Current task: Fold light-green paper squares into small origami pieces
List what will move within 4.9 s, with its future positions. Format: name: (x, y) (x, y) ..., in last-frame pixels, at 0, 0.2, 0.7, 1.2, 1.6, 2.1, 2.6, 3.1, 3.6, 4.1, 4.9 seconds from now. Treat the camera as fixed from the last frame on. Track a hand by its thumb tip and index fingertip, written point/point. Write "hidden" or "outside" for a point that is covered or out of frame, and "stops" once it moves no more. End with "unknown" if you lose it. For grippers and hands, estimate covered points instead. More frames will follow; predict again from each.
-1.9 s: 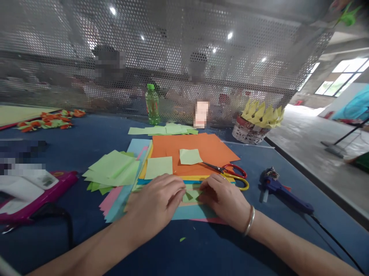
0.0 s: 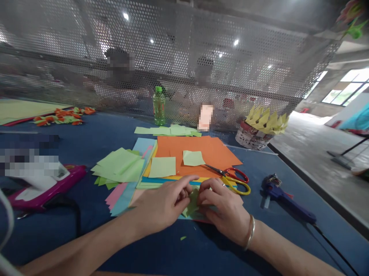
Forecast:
left hand: (188, 198)/(198, 179) (188, 199)/(196, 189) (187, 216)/(189, 225) (188, 223)/(186, 229) (191, 225)/(195, 224) (193, 224)/(189, 228) (192, 221)/(186, 230) (190, 206)/(186, 216) (192, 216)/(185, 225) (193, 221)/(196, 220) (192, 216)/(189, 223)
right hand: (210, 206)/(198, 205) (211, 207)/(201, 208) (198, 215)/(201, 216) (197, 207)/(203, 208) (197, 206)/(203, 207) (202, 203)/(204, 199) (211, 209)/(201, 206) (208, 214)/(198, 210) (199, 207)/(196, 207) (193, 200)/(196, 196) (201, 192)/(193, 192)

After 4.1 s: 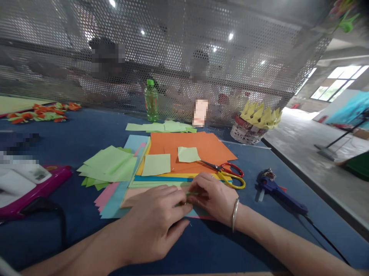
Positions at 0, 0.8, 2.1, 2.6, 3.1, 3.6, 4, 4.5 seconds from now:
light-green origami paper: (189, 196) (190, 197) (191, 200) (192, 194) (192, 193) (193, 189) stops
left hand: (188, 219)/(192, 216) (187, 213)/(185, 220) (191, 202)/(191, 197) (191, 193)/(188, 191) (190, 190)/(187, 191) (189, 186)/(178, 187) (189, 183)/(177, 187) (191, 189)/(187, 189)
right hand: (189, 197)/(191, 192) (197, 188)/(188, 188) (202, 198)/(199, 201) (201, 196)/(200, 199) (194, 201)/(196, 197) (195, 199)/(197, 188) (196, 199)/(196, 183) (196, 198)/(197, 182)

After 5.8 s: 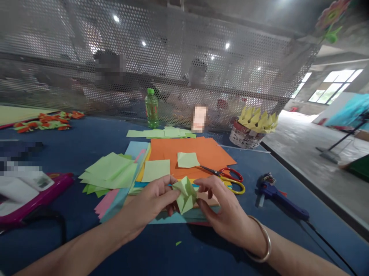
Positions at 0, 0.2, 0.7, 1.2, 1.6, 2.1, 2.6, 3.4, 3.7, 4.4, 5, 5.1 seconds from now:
light-green origami paper: (186, 195) (184, 197) (184, 203) (186, 199) (193, 194) (191, 194) (190, 194) (193, 194) stops
left hand: (189, 190)/(185, 190) (188, 191)/(184, 191) (186, 192)/(185, 185) (179, 192)/(182, 182) (180, 199)/(192, 192) (184, 208)/(189, 208) (185, 212)/(191, 215) (186, 220)/(198, 214) (187, 215)/(196, 211) (186, 214)/(196, 211) (192, 227)/(198, 211) (192, 227)/(198, 211)
right hand: (203, 200)/(194, 186) (203, 200)/(192, 193) (204, 207)/(189, 196) (201, 203)/(199, 209) (204, 197)/(203, 208) (202, 199)/(198, 195) (202, 203)/(198, 206) (203, 206)/(204, 210) (204, 202)/(204, 206) stops

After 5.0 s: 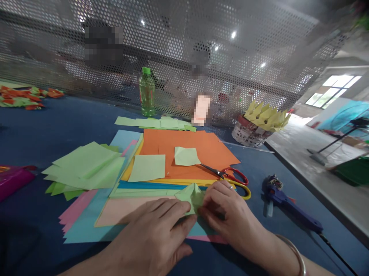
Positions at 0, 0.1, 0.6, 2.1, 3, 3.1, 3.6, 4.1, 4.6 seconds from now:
light-green origami paper: (192, 199) (192, 198) (194, 200) (193, 198) (192, 200) (193, 200) (194, 201) (194, 210) (191, 222)
left hand: (189, 242)/(198, 221) (190, 241)/(198, 221) (191, 240)/(198, 222) (191, 233)/(198, 214) (183, 222)/(192, 219) (183, 220)/(192, 215) (184, 217)/(194, 201) (187, 221)/(198, 202) (185, 223)/(194, 211)
right hand: (205, 208)/(208, 213) (205, 208)/(208, 214) (218, 207)/(210, 209) (203, 203)/(204, 207) (208, 211)/(200, 207) (210, 215)/(200, 208) (214, 212)/(207, 222) (209, 218)/(209, 236) (203, 228)/(211, 240)

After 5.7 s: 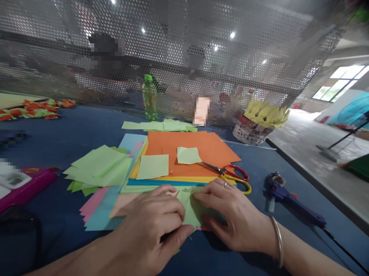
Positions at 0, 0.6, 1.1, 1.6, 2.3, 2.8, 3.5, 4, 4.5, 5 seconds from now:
left hand: (190, 224)/(179, 242) (180, 220)/(194, 206) (179, 220)/(197, 197) (181, 221)/(198, 197) (184, 212)/(193, 207) (177, 201)/(181, 202) (162, 216)/(182, 212) (194, 225)/(185, 212) (195, 229)/(184, 215) (197, 230)/(185, 211)
right hand: (208, 220)/(194, 203) (211, 219)/(194, 196) stops

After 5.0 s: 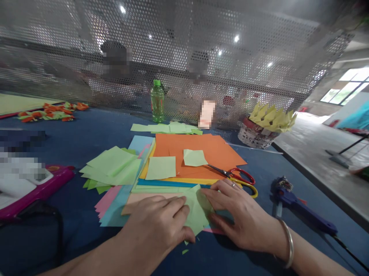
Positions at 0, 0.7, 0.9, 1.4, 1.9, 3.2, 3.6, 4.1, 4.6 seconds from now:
light-green origami paper: (196, 210) (195, 211) (195, 211) (194, 211) (195, 211) (193, 207) (198, 208) (197, 201) (199, 203)
left hand: (205, 230)/(193, 212) (198, 225)/(191, 212) (196, 227)/(186, 217) (193, 226)/(183, 221) (193, 222)/(185, 218) (183, 199)/(171, 205) (185, 192)/(178, 201) (188, 185)/(180, 193) (196, 215)/(192, 201)
right hand: (216, 216)/(201, 198) (216, 214)/(199, 197) (215, 212)/(199, 198) (213, 213)/(198, 197) (214, 211)/(198, 197) (213, 204)/(201, 198) (211, 199)/(217, 207) (211, 196)/(221, 210) (213, 195)/(222, 209)

